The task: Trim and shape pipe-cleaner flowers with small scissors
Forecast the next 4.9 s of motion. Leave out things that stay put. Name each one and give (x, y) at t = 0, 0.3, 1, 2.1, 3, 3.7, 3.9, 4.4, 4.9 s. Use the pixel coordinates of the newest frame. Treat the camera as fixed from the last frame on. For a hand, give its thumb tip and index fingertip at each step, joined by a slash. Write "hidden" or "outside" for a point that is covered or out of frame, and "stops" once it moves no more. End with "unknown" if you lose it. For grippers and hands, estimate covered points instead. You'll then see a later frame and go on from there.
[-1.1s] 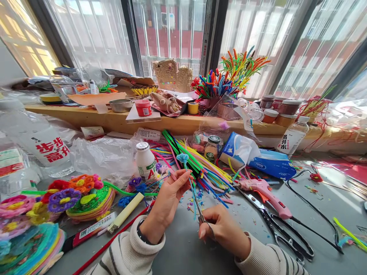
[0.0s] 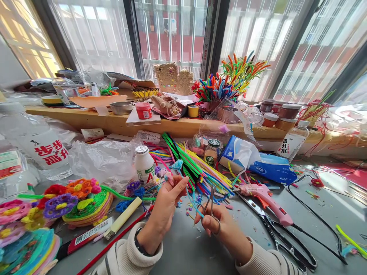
small metal scissors: (210, 209) (212, 205) (215, 203) (216, 203) (201, 222) (204, 212) (201, 218) (201, 221) (203, 223)
light blue pipe-cleaner flower: (185, 184) (187, 186) (194, 185) (190, 179) (189, 177) (188, 176) (191, 178) (194, 178) (191, 177)
left hand: (187, 179)/(183, 181) (191, 182)/(186, 186) (202, 191)/(198, 196) (198, 189)/(196, 188) (192, 183)/(192, 179) (191, 180)/(190, 178) (193, 181)/(192, 181) stops
right hand: (203, 217)/(200, 225) (198, 210)/(200, 216) (200, 206)/(204, 214) (200, 206)/(203, 214) (199, 240)/(199, 246) (200, 224)/(204, 236) (197, 233)/(204, 241) (197, 235)/(206, 244) (192, 238)/(213, 241)

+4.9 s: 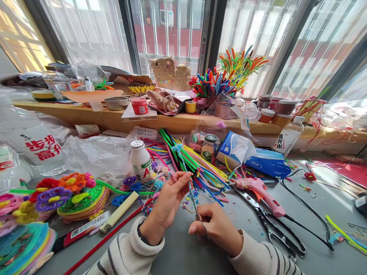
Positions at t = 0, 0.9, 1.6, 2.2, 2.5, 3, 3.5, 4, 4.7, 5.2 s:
small metal scissors: (198, 215) (197, 212) (199, 213) (207, 207) (213, 197) (210, 199) (199, 219) (198, 216) (201, 210) (200, 213)
light blue pipe-cleaner flower: (186, 172) (190, 172) (187, 170) (188, 171) (193, 176) (193, 180) (191, 178) (187, 174) (181, 172) (182, 175)
left hand: (191, 176)/(189, 177) (193, 177)/(193, 178) (192, 177)/(190, 178) (190, 176)/(189, 179) (197, 181)/(193, 187) (193, 178)/(191, 183) (193, 179)/(191, 184) (191, 176)/(190, 179) (185, 174)/(184, 179) (187, 174)/(182, 181)
right hand: (187, 229)/(208, 232) (197, 229)/(202, 238) (188, 223)/(207, 230) (199, 213)/(208, 233) (200, 200)/(200, 212) (202, 206)/(195, 221) (202, 235)/(194, 249) (195, 229)/(202, 247) (194, 218)/(207, 239) (201, 224)/(197, 241)

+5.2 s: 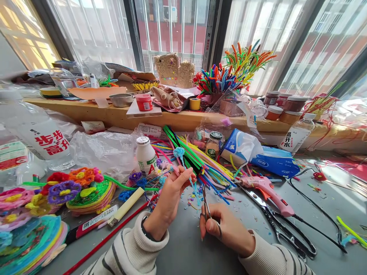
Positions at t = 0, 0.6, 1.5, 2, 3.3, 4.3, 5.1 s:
small metal scissors: (206, 210) (203, 217) (204, 217) (203, 216) (200, 213) (198, 209) (196, 209)
light blue pipe-cleaner flower: (188, 172) (190, 173) (189, 170) (188, 167) (191, 169) (182, 165) (181, 165)
left hand: (192, 171)/(187, 178) (195, 172)/(189, 181) (194, 172)/(190, 177) (193, 171)/(190, 178) (196, 173)/(195, 175) (189, 170)/(185, 172) (187, 169)/(185, 171)
right hand: (208, 221)/(203, 238) (209, 235)/(201, 252) (196, 233)/(215, 240) (204, 236)/(210, 246) (195, 226)/(209, 238) (206, 221)/(203, 247) (202, 221)/(203, 248)

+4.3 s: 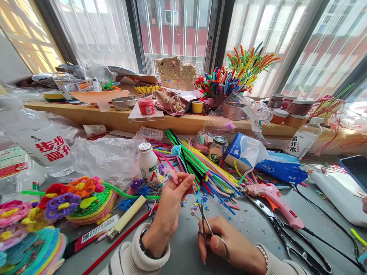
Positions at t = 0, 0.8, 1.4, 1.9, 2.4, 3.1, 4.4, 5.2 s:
small metal scissors: (205, 222) (203, 222) (205, 219) (218, 204) (225, 205) (228, 203) (227, 204) (211, 227)
light blue pipe-cleaner flower: (187, 173) (185, 173) (186, 172) (198, 181) (200, 180) (201, 179) (203, 182) (203, 178)
left hand: (193, 179)/(190, 180) (192, 178)/(190, 179) (192, 178)/(190, 179) (202, 185)/(201, 189) (212, 192)/(209, 194) (212, 194)/(213, 191) (208, 190)/(206, 192) (208, 190)/(206, 193)
right hand: (214, 239)/(210, 265) (209, 238)/(210, 266) (201, 231)/(205, 256) (202, 208)/(207, 219) (208, 203)/(210, 212) (212, 203)/(212, 212) (212, 204)/(208, 216) (218, 251)/(210, 260)

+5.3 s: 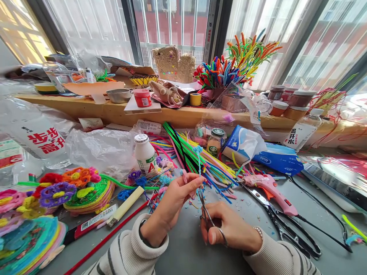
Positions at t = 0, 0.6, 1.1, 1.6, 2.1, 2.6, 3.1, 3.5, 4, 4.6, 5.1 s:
light blue pipe-cleaner flower: (200, 170) (199, 170) (199, 171) (199, 171) (200, 170) (196, 170) (193, 166) (193, 166) (192, 165) stops
left hand: (203, 180)/(202, 184) (203, 179)/(201, 184) (202, 180)/(202, 182) (202, 182)/(202, 183) (204, 182)/(202, 186) (201, 179)/(200, 182) (200, 177)/(198, 181) (200, 177)/(198, 181) (199, 176)/(197, 179) stops
right hand: (211, 238)/(207, 245) (207, 239)/(211, 241) (207, 241)/(213, 242) (206, 239)/(211, 243) (207, 240)/(212, 242) (201, 235)/(212, 239) (200, 231)/(212, 242) (204, 234)/(213, 244) (198, 228)/(213, 239) (203, 229)/(210, 245) (195, 226)/(212, 245)

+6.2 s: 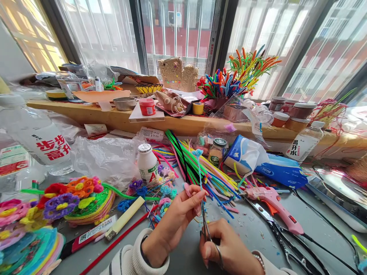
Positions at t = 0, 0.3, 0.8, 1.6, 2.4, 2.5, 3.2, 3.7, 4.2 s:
left hand: (205, 193)/(202, 197) (200, 191)/(198, 191) (198, 188)/(202, 188) (201, 191)/(203, 191) (203, 192)/(206, 192) (202, 191)/(205, 192) (200, 190)/(203, 193) (201, 192)/(203, 196) (203, 193)/(205, 197)
right hand: (204, 251)/(209, 266) (197, 243)/(211, 265) (209, 240)/(206, 260) (210, 257)/(208, 272) (207, 253)/(209, 273) (206, 251)/(209, 272) (204, 247)/(209, 272) (211, 254)/(209, 269) (206, 255)/(210, 272)

